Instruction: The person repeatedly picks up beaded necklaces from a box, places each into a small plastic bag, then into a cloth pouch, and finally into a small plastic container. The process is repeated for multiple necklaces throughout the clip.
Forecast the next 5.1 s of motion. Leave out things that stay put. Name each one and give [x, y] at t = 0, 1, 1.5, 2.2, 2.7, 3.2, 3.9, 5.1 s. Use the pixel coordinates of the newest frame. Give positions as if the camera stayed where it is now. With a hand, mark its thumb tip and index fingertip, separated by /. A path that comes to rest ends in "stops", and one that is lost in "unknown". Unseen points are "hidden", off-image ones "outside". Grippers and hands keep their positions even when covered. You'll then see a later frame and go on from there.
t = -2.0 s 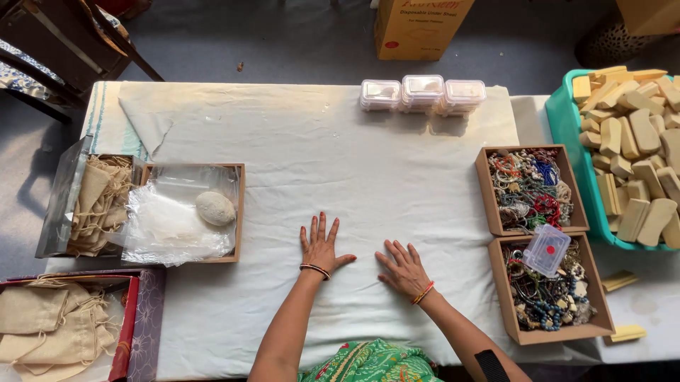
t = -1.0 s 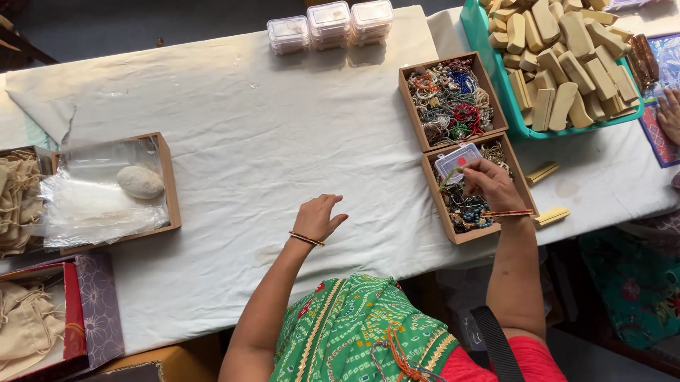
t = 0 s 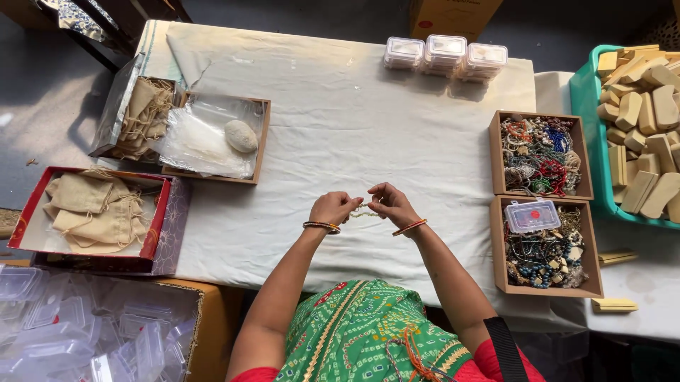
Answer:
green beaded necklace: [362, 210] [358, 180] [358, 204] [354, 201] [351, 210] [349, 192] hidden [361, 207]
left hand: [362, 199]/[352, 210] [332, 176]/[341, 186] [353, 194]/[360, 201] [349, 191]/[356, 199] [350, 203]/[354, 208] [351, 193]/[354, 196] [339, 202]/[342, 210] [208, 123]/[189, 114]
right hand: [369, 204]/[369, 192] [373, 178]/[378, 179] [363, 186]/[367, 185] [362, 198]/[361, 202] [359, 197]/[362, 195] [355, 206]/[357, 203] [338, 212]/[335, 193] [364, 190]/[353, 195]

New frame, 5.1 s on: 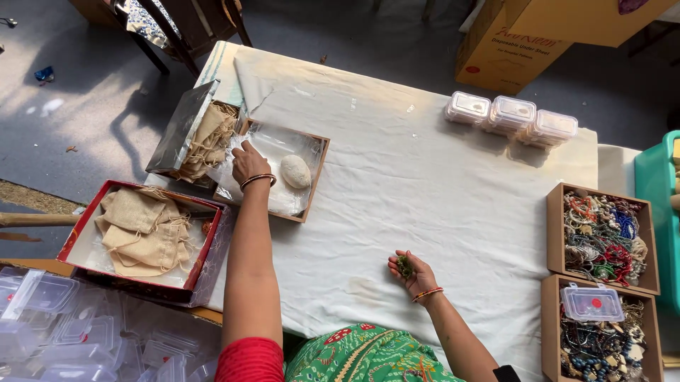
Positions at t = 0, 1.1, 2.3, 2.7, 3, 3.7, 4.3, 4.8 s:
green beaded necklace: [405, 266] [408, 270] [416, 276] [425, 271] [422, 273] [424, 272] [425, 275] [418, 262]
small clear plastic bag: hidden [252, 123] [416, 258] [404, 251] [411, 258] [400, 260] hidden hidden
left hand: [262, 159]/[246, 149] [253, 144]/[252, 139] [410, 272]/[407, 261] [404, 246]/[400, 246] [411, 253]/[412, 255] [405, 249]/[404, 247] [402, 249]/[409, 249] [401, 260]/[416, 249]
right hand: [410, 250]/[397, 251] [411, 255]/[401, 254] [416, 254]/[415, 259] [428, 253]/[425, 255] [422, 254]/[422, 254] [422, 256]/[427, 257] [424, 259]/[428, 261] [450, 250]/[419, 252]

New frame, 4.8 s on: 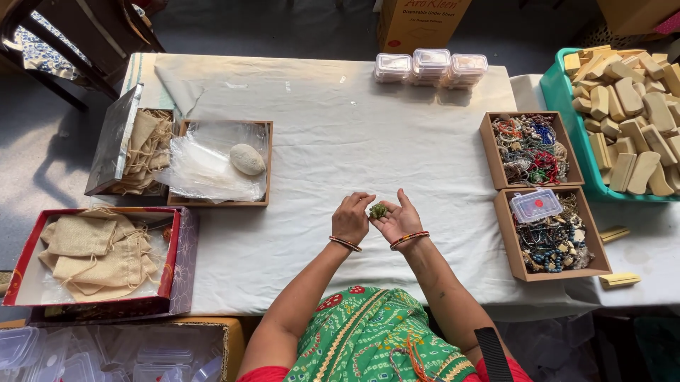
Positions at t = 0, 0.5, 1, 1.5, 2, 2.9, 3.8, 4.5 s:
small clear plastic bag: hidden hidden [378, 204] [384, 206] [385, 210] [390, 206] [391, 220] [387, 223]
beige cloth drawstring pouch: hidden hidden hidden hidden hidden [88, 222] [88, 225] [353, 202]
left hand: [362, 211]/[373, 197] [366, 204]/[376, 200] [378, 209]/[380, 204] [364, 205]/[373, 202] [373, 204]/[377, 203] [310, 200]/[294, 184] [142, 241]/[113, 227] [355, 227]/[356, 224]
right hand: [402, 191]/[377, 203] [379, 215]/[380, 193] [386, 208]/[385, 201] [386, 216]/[385, 206] [402, 205]/[396, 200] [391, 203]/[387, 200] [394, 215]/[391, 213] [388, 217]/[385, 211]

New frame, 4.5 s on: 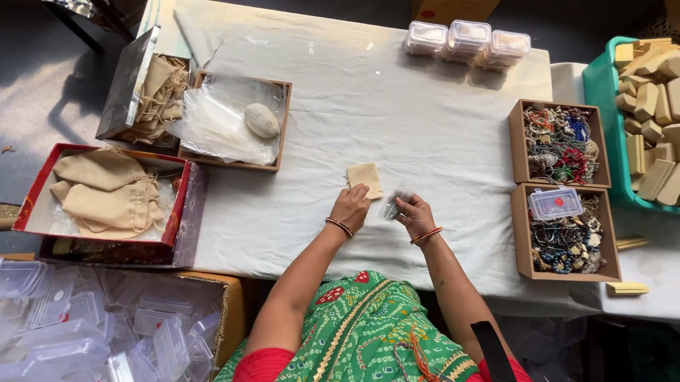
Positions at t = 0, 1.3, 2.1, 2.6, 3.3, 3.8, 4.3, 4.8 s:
small clear plastic bag: [396, 205] [403, 201] [408, 198] [396, 201] [405, 197] [398, 203] [377, 206] [389, 199]
left hand: [363, 206]/[365, 203] [399, 206]/[397, 196] [402, 207]/[406, 197] [398, 205]/[404, 190] [407, 203]/[402, 185] [364, 200]/[361, 189] [367, 193]/[366, 192] [374, 201]/[373, 195]
right hand: [399, 199]/[396, 192] [406, 198]/[403, 190] [409, 195]/[410, 192] [402, 212]/[400, 197] [406, 198]/[405, 186] [397, 203]/[397, 196] [376, 205]/[379, 200] [380, 198]/[382, 191]

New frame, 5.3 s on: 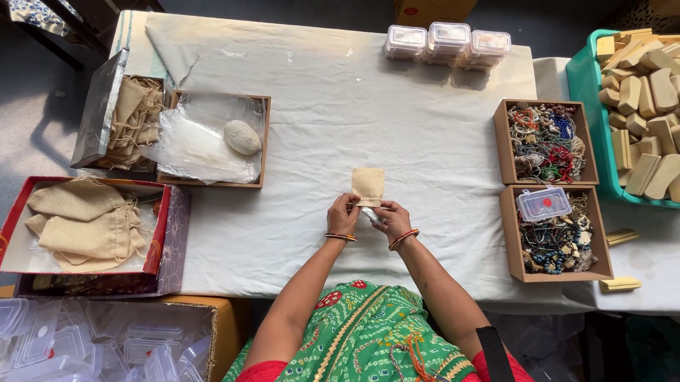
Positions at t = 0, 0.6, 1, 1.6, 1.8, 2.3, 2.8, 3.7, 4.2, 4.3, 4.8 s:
beige cloth drawstring pouch: [368, 187] [361, 195] [362, 202] [358, 210] [352, 206] [354, 211] [357, 209] [353, 206] [356, 207] [357, 209] [358, 216]
left hand: [359, 204]/[357, 198] [360, 216]/[355, 204] [359, 219]/[362, 209] [350, 223]/[356, 219] [348, 223]/[354, 221] [344, 230]/[342, 218] [362, 220]/[355, 210] [356, 234]/[358, 209] [351, 216]/[346, 207] [352, 216]/[345, 199] [356, 223]/[348, 214]
right hand: [376, 208]/[378, 204] [370, 212]/[379, 215] [371, 216]/[386, 208] [369, 225]/[371, 210] [363, 213]/[358, 207] [363, 238]/[358, 216] [387, 219]/[379, 214] [366, 222]/[358, 219] [360, 215]/[362, 198] [359, 215]/[365, 192] [361, 223]/[361, 210]

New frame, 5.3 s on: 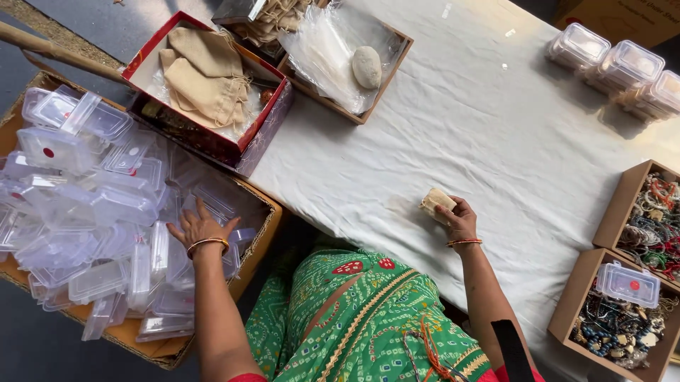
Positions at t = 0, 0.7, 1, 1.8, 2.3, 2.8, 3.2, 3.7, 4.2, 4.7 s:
beige cloth drawstring pouch: [439, 203] [455, 202] [474, 211] [452, 200] [477, 195] [429, 211] [431, 212] [433, 218] [429, 215] [425, 221]
clear plastic container with red dot: [210, 209] [429, 196] [437, 185] [427, 195] [429, 211] [434, 210] [432, 210] [431, 212] [434, 212] [426, 221]
left hand: [234, 215]/[192, 191] [400, 199]/[427, 187] [426, 197]/[431, 158] [428, 204]/[427, 185] [409, 226]/[431, 180] [419, 223]/[436, 190] [420, 218]/[427, 173] [422, 220]/[425, 173] [416, 223]/[429, 178] [405, 229]/[422, 210]
right hand: [439, 206]/[445, 196] [455, 204]/[463, 197] [478, 215]/[479, 211] [447, 213]/[452, 207] [474, 208]/[479, 194] [429, 220]/[439, 209] [434, 226]/[445, 216] [429, 229]/[439, 213] [432, 232]/[428, 222] [423, 258]/[422, 253]

